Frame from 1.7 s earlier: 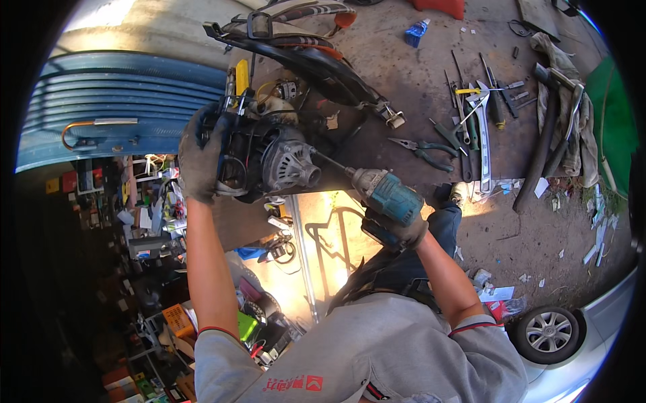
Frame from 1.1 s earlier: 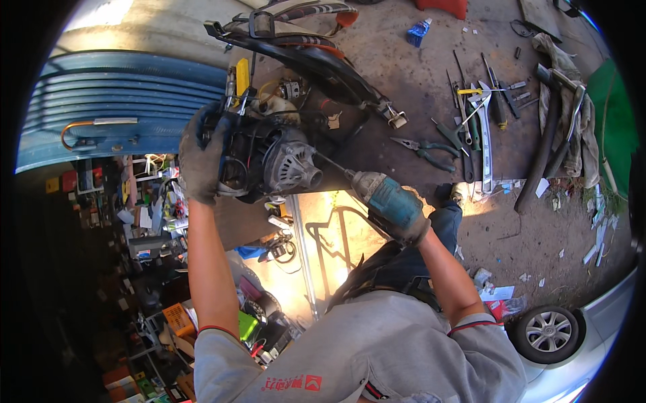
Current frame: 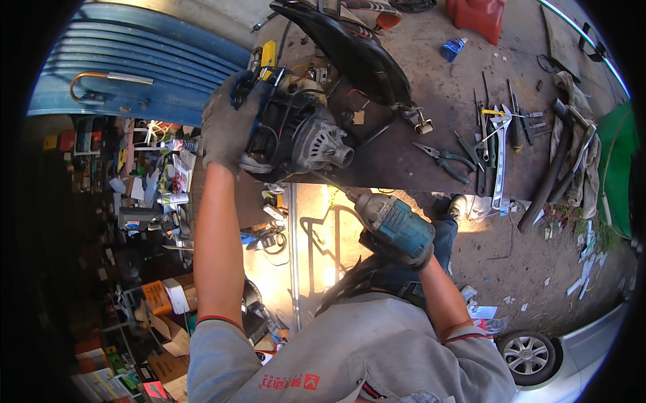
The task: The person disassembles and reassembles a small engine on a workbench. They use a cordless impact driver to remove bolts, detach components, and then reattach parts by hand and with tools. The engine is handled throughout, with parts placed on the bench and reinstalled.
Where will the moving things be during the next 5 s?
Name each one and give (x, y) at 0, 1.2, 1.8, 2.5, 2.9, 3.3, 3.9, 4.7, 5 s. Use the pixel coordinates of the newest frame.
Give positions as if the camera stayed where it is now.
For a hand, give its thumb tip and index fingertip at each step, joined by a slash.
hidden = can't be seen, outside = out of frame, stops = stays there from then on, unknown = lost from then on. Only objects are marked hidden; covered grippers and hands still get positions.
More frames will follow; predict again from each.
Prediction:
teal cordless impact driver: (396, 224) (393, 228) (418, 202) (414, 200) (408, 203) (405, 205) (421, 207) (405, 216) (406, 214)
right hand: (378, 239)/(374, 223) (378, 245)/(376, 215) (391, 221)/(392, 198) (392, 220)/(392, 197) (384, 218)/(383, 197) (389, 219)/(384, 198) (396, 222)/(397, 204) (384, 237)/(382, 219) (386, 235)/(384, 218)

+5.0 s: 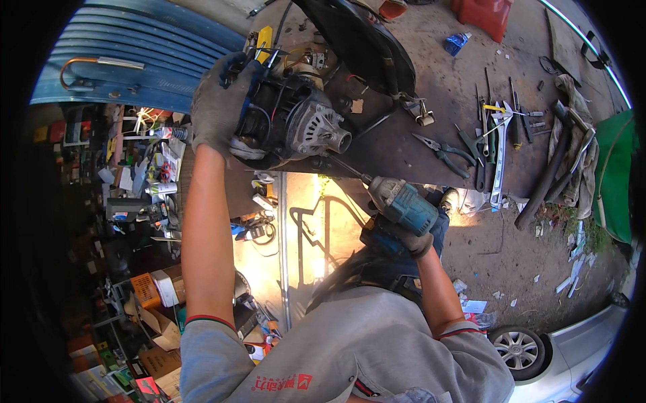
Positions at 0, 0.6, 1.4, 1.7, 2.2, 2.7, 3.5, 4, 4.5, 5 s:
teal cordless impact driver: (403, 207) (403, 202) (401, 209) (433, 224) (593, 97) (547, 56) (547, 51) (547, 51) (539, 40) (539, 40)
small engine: (288, 114) (291, 114) (291, 113) (293, 113) (284, 118) (275, 125) (277, 112) (268, 108) (277, 105) (276, 100)
left hand: (253, 66)/(239, 57) (257, 65)/(241, 58) (260, 67)/(241, 58) (262, 68)/(241, 58) (249, 90)/(224, 69) (236, 109)/(233, 82) (230, 136)/(245, 110) (249, 160)/(239, 98) (272, 151)/(268, 88) (261, 147)/(264, 94)
right hand: (382, 227)/(381, 210) (382, 223)/(379, 207) (386, 218)/(380, 202) (406, 224)/(403, 208) (566, 91)/(572, 72) (533, 58)/(537, 49) (529, 49)/(537, 48) (531, 51)/(536, 44) (524, 94)/(530, 79) (276, 160)/(287, 133)

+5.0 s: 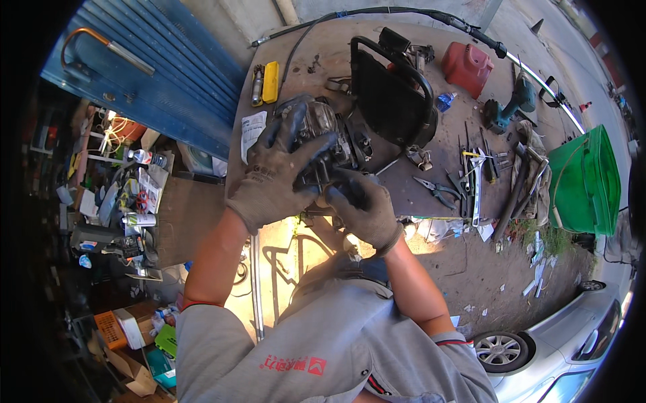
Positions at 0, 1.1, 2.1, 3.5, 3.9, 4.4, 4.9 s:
small metal carburetor: (344, 216) (344, 216) (358, 203) (364, 214) (369, 210) (374, 202) (372, 201)
left hand: (316, 185)/(331, 136) (313, 175)/(328, 127) (301, 198)/(314, 169) (336, 233)/(341, 206) (363, 227)/(381, 191) (372, 217)/(382, 185) (371, 218)/(378, 185)
right hand: (331, 197)/(334, 174) (356, 237)/(374, 204) (370, 219)/(362, 191) (385, 224)/(368, 201) (390, 215)/(378, 194) (467, 196)/(473, 189) (458, 175)/(464, 177)

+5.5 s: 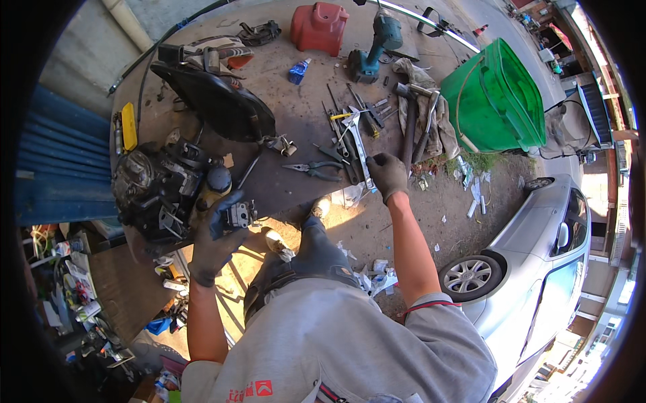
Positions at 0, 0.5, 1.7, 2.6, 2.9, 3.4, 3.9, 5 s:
black-handled scraper: hidden (361, 169) (289, 196) (292, 199) (281, 187) (272, 186) (275, 197) (274, 218)
right hand: (364, 161)/(373, 159) (366, 175)/(372, 177) (285, 211)/(283, 200) (288, 209)/(286, 199) (279, 200)/(276, 191) (270, 197)/(267, 190) (270, 212)/(272, 209) (270, 224)/(272, 221)

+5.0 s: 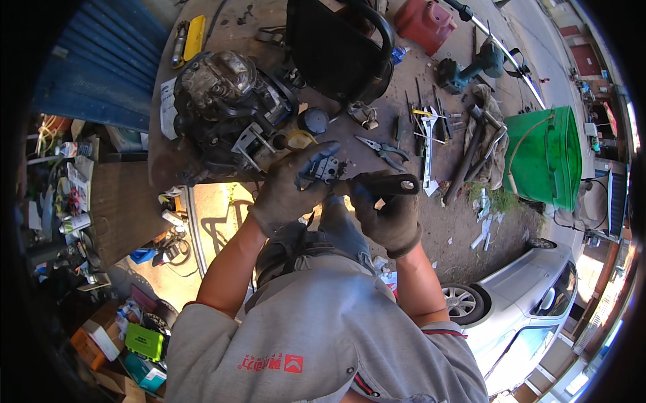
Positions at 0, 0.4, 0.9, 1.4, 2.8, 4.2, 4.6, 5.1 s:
small metal carburetor: (326, 168) (325, 168) (324, 172) (315, 178) (305, 148) (311, 135) (308, 128) (293, 125)
black-handled scraper: (378, 185) (384, 180) (429, 141) (411, 136) stops
left hand: (320, 184)/(332, 145) (329, 183)/(331, 144) (323, 187)/(333, 147) (307, 194)/(309, 144) (255, 150)/(266, 127) (273, 146)/(276, 134) (279, 143)/(283, 133) (266, 149)/(269, 126)
right hand: (354, 189)/(355, 187) (357, 187)/(356, 191) (434, 138)/(422, 139) (319, 207)/(322, 152) (313, 165)/(319, 126) (309, 147)/(319, 117) (303, 142)/(315, 113) (302, 147)/(312, 103)

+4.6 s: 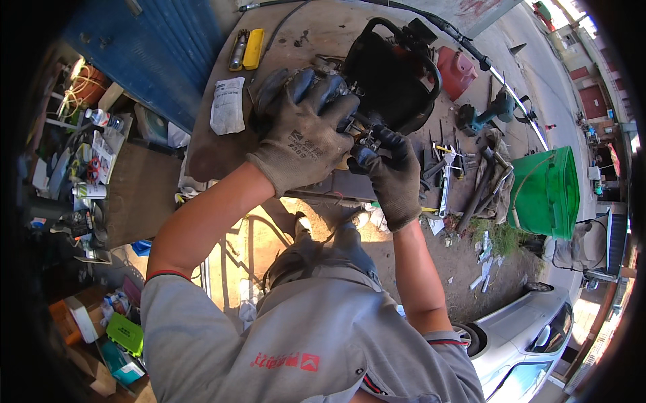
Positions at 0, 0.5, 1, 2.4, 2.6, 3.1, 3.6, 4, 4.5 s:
small metal carburetor: (365, 144) (354, 139) (354, 139) (345, 138) (344, 137) (338, 143) (332, 143) (330, 144) hidden
left hand: (343, 151)/(345, 144) (329, 154)/(336, 135) (328, 152)/(338, 126) (332, 151)/(347, 112) (331, 153)/(352, 116) (332, 157)/(349, 126) (320, 156)/(338, 129) (322, 154)/(338, 127) (313, 157)/(327, 131)
right hand: (361, 154)/(371, 134) (360, 158)/(370, 125) (357, 154)/(374, 119) (350, 151)/(365, 119) (348, 146)/(364, 112) (347, 163)/(347, 159) (354, 154)/(358, 149) (351, 148)/(354, 144) (385, 173)/(384, 172)

